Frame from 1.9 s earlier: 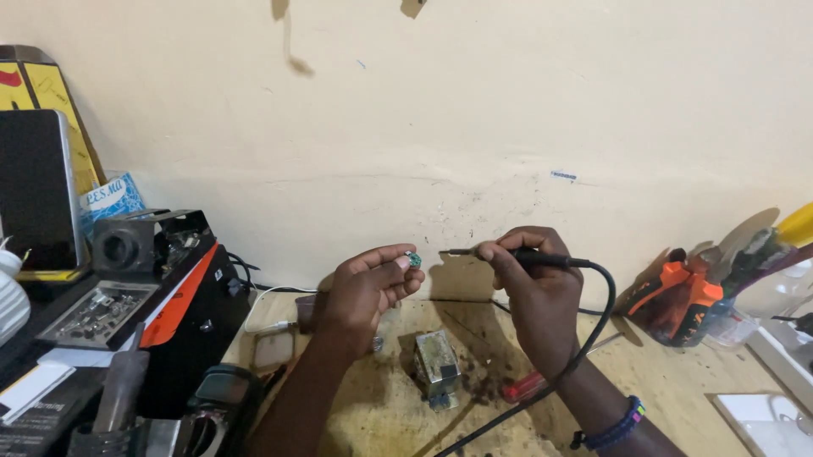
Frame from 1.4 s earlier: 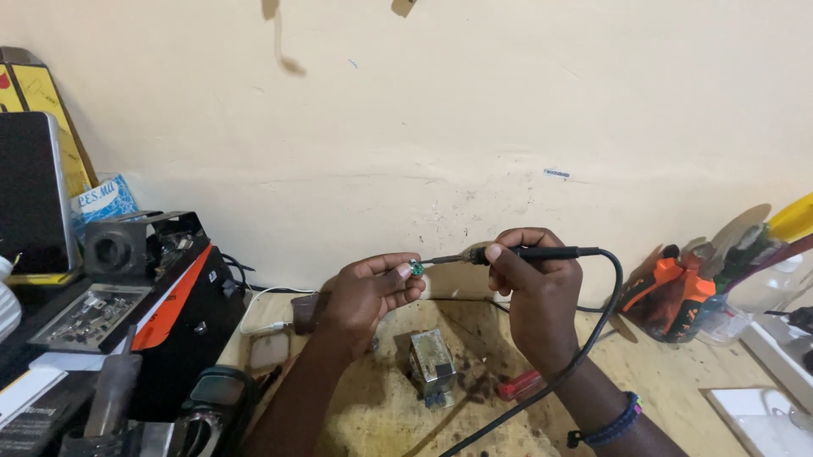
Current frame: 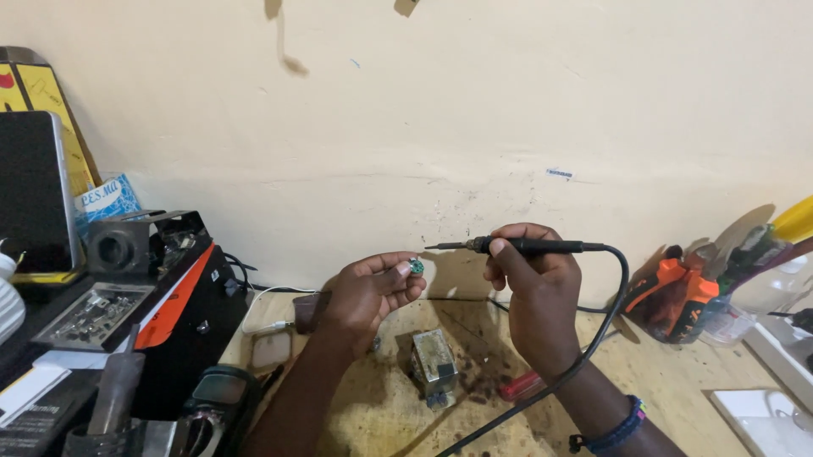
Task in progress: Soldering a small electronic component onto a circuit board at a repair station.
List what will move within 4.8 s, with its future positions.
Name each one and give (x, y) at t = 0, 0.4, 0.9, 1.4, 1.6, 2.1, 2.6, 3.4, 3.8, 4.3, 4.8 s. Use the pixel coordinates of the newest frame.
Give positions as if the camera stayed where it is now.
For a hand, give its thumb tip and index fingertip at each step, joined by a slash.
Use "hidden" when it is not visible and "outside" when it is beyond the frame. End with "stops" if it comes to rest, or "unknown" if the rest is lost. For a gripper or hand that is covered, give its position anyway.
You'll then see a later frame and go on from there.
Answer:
right hand: (497, 243)/(500, 234) (492, 253)/(498, 246) (488, 255)/(495, 249) (487, 254)/(493, 248) (487, 254)/(494, 248) (489, 254)/(496, 249) (488, 256)/(495, 251) (489, 255)/(493, 251) (498, 251)/(505, 247) (491, 255)/(498, 250) (492, 256)/(497, 250)

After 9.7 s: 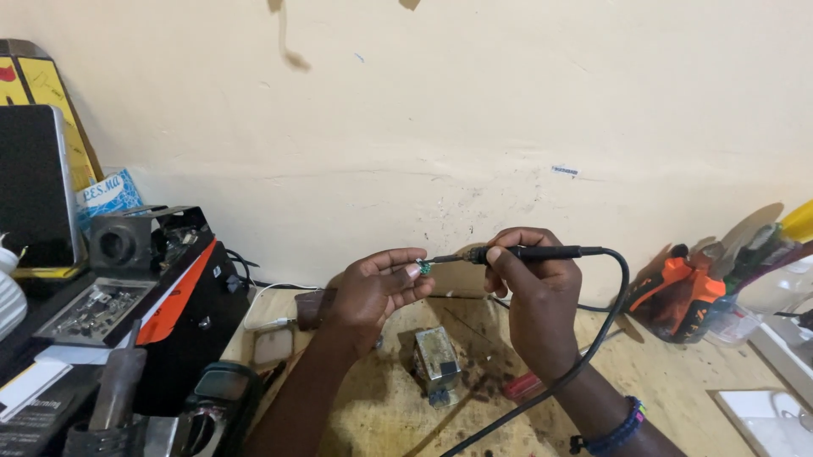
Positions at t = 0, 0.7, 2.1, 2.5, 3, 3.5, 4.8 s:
small round green circuit board: (424, 267) (424, 266) (437, 273) (439, 276) (439, 280) stops
left hand: (415, 268)/(421, 253) (415, 269)/(421, 253) (424, 275)/(441, 259) (424, 277)/(443, 259) (426, 280)/(445, 263) stops

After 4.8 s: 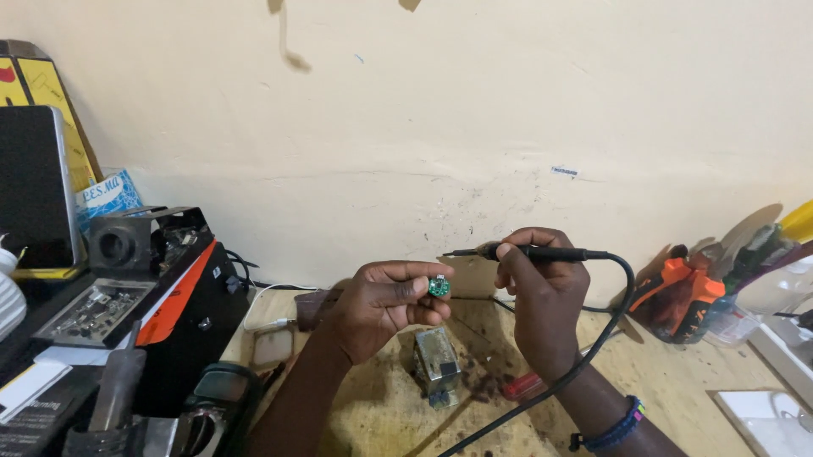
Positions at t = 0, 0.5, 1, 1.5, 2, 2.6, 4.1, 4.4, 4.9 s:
small round green circuit board: (438, 287) (436, 285) (439, 288) (438, 286) (437, 280) (431, 271) stops
black corded soldering iron: (523, 253) (523, 252) (523, 252) (521, 253) (526, 251) (546, 246) (537, 245) (531, 247) (528, 248)
left hand: (425, 283)/(448, 269) (423, 280)/(446, 268) (425, 281)/(448, 269) (426, 280)/(447, 270) (425, 277)/(441, 265) (418, 267)/(432, 257) stops
right hand: (503, 247)/(507, 246) (503, 249)/(507, 246) (504, 248)/(506, 245) (500, 247)/(503, 246) (506, 244)/(509, 243) (527, 243)/(532, 238) (525, 242)/(530, 234) (513, 244)/(519, 237) (510, 245)/(514, 237)

